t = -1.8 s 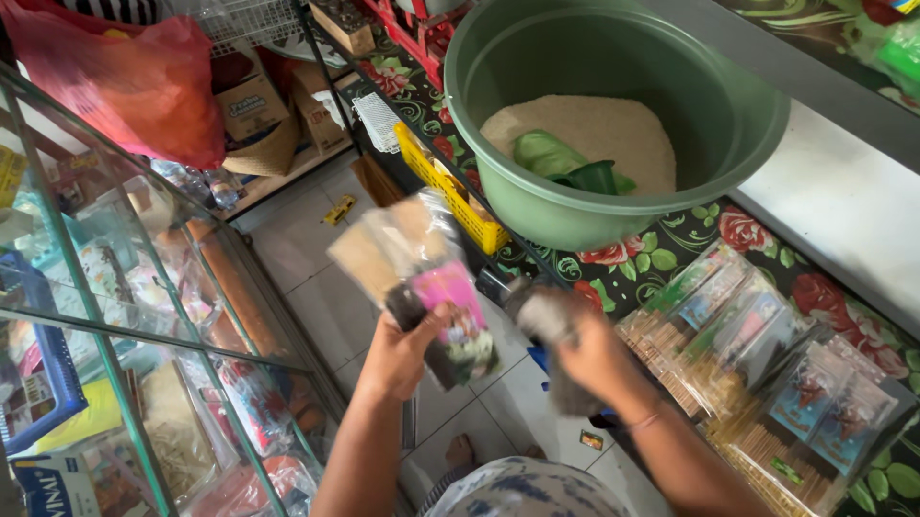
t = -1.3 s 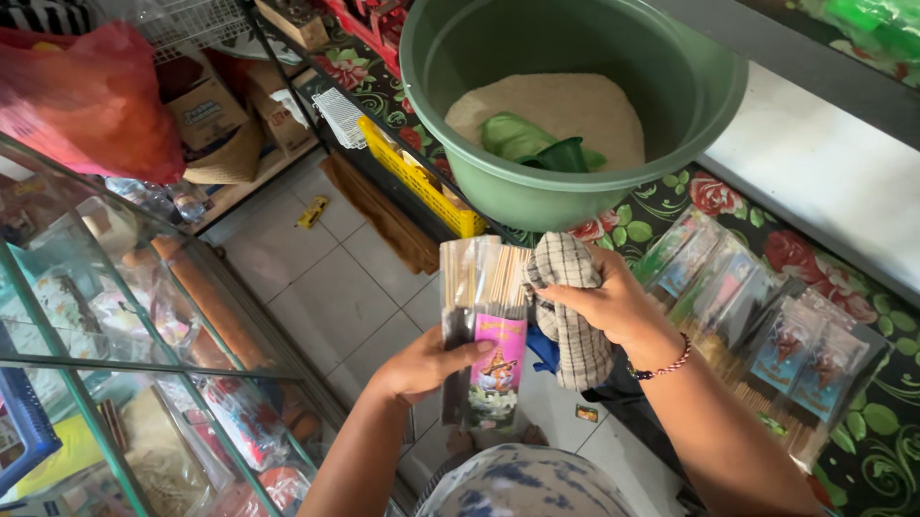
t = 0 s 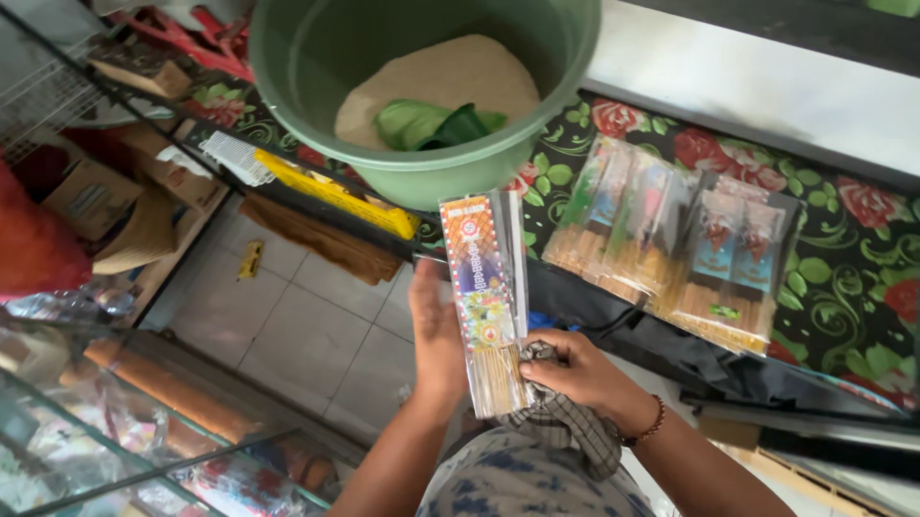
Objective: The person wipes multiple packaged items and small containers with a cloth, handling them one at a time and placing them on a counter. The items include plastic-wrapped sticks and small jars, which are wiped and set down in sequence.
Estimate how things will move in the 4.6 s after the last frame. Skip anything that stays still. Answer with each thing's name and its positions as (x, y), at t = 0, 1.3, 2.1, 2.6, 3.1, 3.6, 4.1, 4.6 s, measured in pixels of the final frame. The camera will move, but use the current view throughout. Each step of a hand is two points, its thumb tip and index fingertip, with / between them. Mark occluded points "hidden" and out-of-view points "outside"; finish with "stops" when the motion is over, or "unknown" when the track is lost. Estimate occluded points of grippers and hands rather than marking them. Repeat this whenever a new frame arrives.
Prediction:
checkered cloth: (563, 412) (572, 396) (650, 371) (693, 311) (692, 312) (687, 325) (670, 325) (559, 361)
bunch of plastic-wrapped incense stick packs: (486, 302) (455, 294) (645, 248) (668, 205) (654, 207) (649, 216) stops
left hand: (468, 306)/(435, 256) (464, 316)/(462, 294) (631, 293)/(637, 260) (639, 233)/(638, 222) (627, 234)/(624, 207) (625, 245)/(629, 228) (631, 261)/(618, 242) (527, 344)/(538, 326)
right hand: (526, 368)/(512, 354) (509, 368)/(527, 338) (646, 311)/(649, 310) (696, 249)/(695, 248) (682, 242)/(693, 247) (663, 269)/(669, 249) (698, 258)/(684, 254) (577, 314)/(561, 302)

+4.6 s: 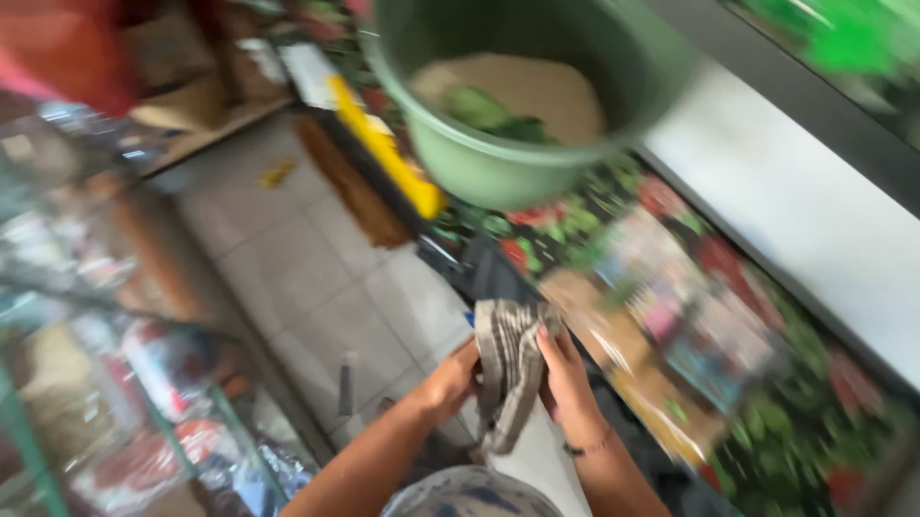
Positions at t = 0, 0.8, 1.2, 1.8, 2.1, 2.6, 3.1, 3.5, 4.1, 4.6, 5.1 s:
checkered cloth: (509, 366) (281, 372) (97, 333) outside outside outside outside outside outside outside outside
left hand: (488, 338)/(505, 330) (223, 372)/(220, 356) outside outside outside outside outside outside outside outside outside
right hand: (543, 330)/(534, 315) (307, 373)/(307, 334) (95, 341)/(95, 318) outside outside outside outside outside outside outside outside

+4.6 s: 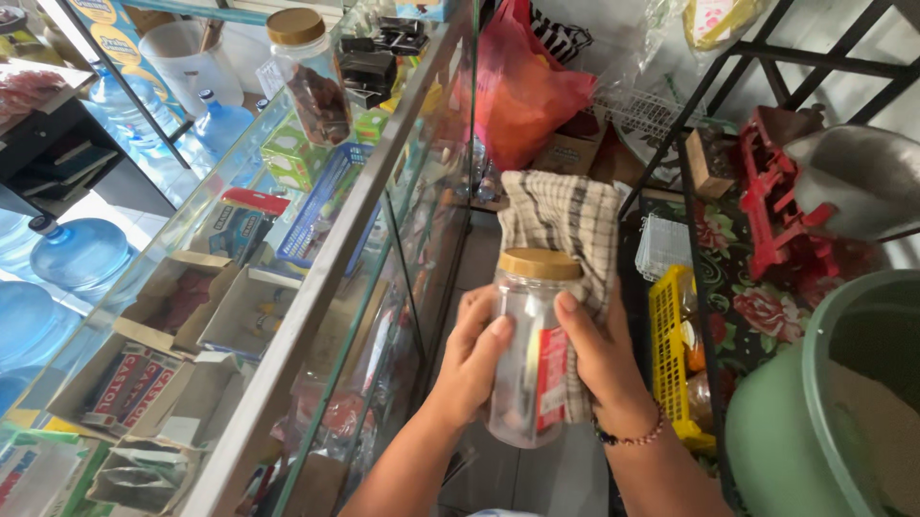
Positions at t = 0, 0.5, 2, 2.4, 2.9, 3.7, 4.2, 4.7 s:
checkered cloth: (565, 244) (563, 287) (552, 324) (615, 254) (591, 251) (594, 269) (593, 372) (601, 283)
clear jar with gold lid and red label: (532, 348) (530, 305) (577, 266) (595, 364) (573, 335) (569, 300) (559, 264) (593, 328)
left hand: (510, 320)/(516, 287) (508, 287)/(493, 241) (515, 287)/(505, 240) (553, 337)/(575, 301) (563, 336)/(536, 271) (526, 319)/(496, 264) (479, 311)/(466, 259) (579, 383)/(553, 298)
right hand: (562, 289)/(573, 234) (541, 351)/(577, 282) (529, 404)/(557, 335) (610, 306)/(628, 248) (573, 331)/(599, 274) (593, 293)/(569, 276) (548, 434)/(536, 373) (583, 369)/(609, 308)

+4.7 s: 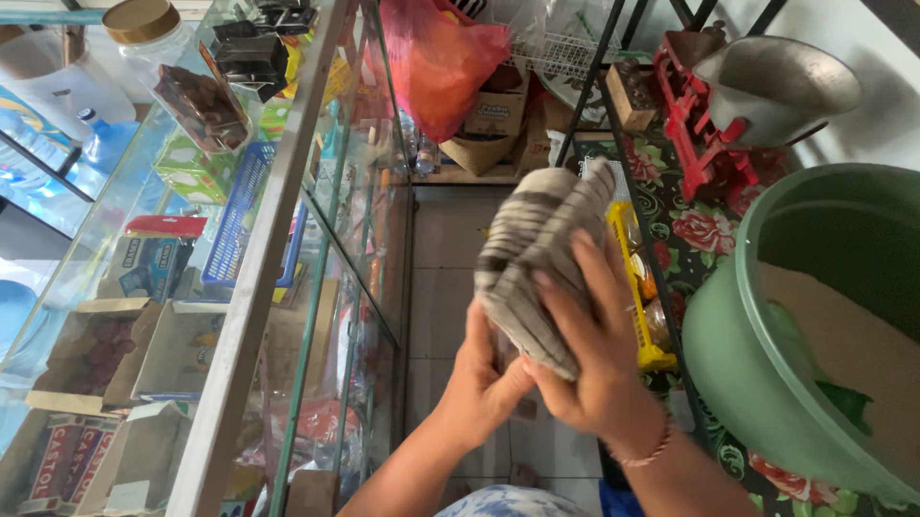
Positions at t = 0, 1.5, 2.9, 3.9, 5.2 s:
checkered cloth: (539, 258) hidden outside outside outside
clear jar with gold lid and red label: (520, 316) (649, 382) outside outside outside
left hand: (539, 358)/(503, 278) (618, 419)/(622, 340) outside outside outside
right hand: (537, 347)/(550, 283) (613, 468)/(702, 390) outside outside outside

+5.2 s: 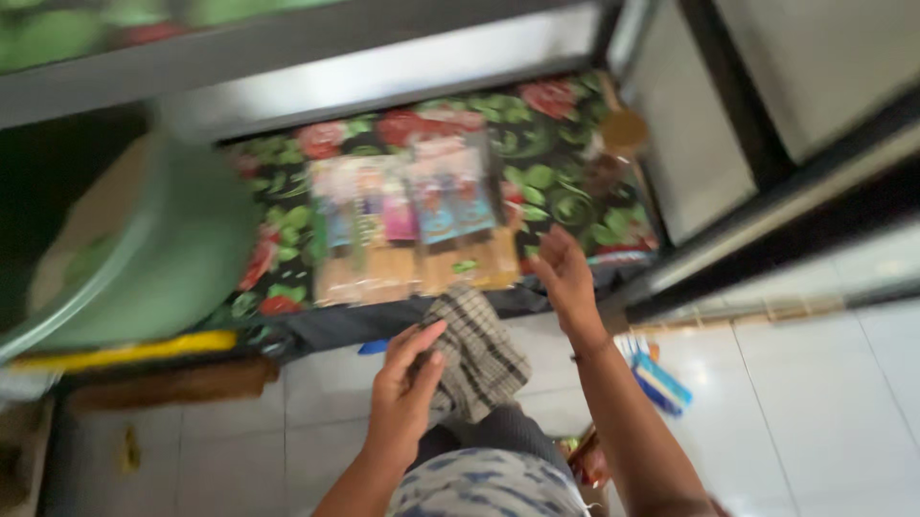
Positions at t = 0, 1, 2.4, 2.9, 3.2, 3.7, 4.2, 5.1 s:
checkered cloth: (474, 353) outside outside hidden hidden outside outside outside
left hand: (440, 358)/(440, 330) outside outside unknown
right hand: (534, 256)/(554, 225) outside outside unknown

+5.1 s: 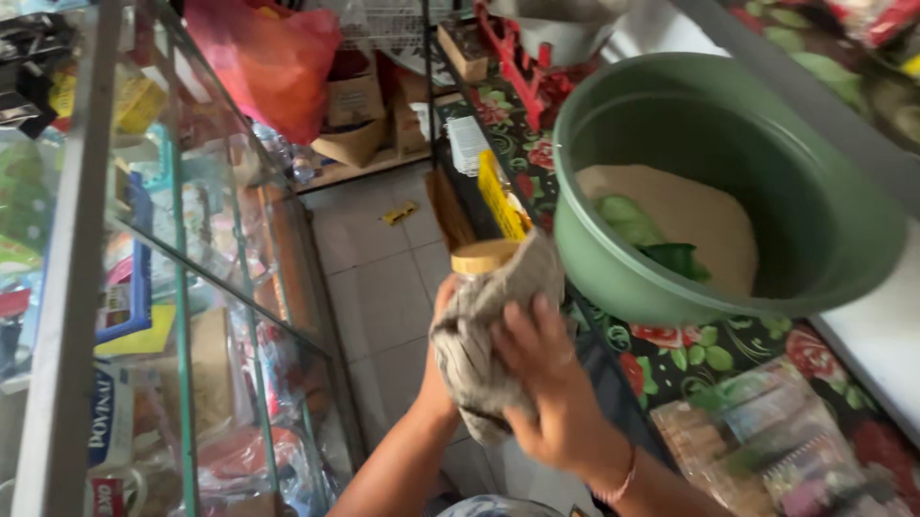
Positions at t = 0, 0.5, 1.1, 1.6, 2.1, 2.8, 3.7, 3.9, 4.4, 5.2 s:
checkered cloth: (493, 333) (540, 387) (604, 358) (581, 306) (569, 339) (569, 334) (525, 371) (565, 337) (550, 367) (558, 393)
clear jar with gold lid and dark contents: (483, 294) (494, 317) (556, 334) (549, 347) (516, 338) (524, 386) (516, 284) (513, 278) (507, 262) (562, 278)
left hand: (477, 310)/(476, 274) (461, 305)/(492, 283) (552, 346)/(527, 284) (530, 341)/(528, 297) (505, 327)/(508, 283) (502, 339)/(534, 317) (484, 308)/(511, 286) (535, 348)/(536, 305) (504, 316)/(483, 261) (578, 345)/(558, 281)
right hand: (510, 398)/(501, 333) (545, 407)/(540, 352) (592, 362)/(576, 333) (590, 307)/(592, 259) (578, 347)/(584, 314) (590, 333)/(608, 287) (534, 400)/(543, 345) (577, 354)/(605, 296) (564, 371)/(556, 333) (612, 377)/(577, 358)

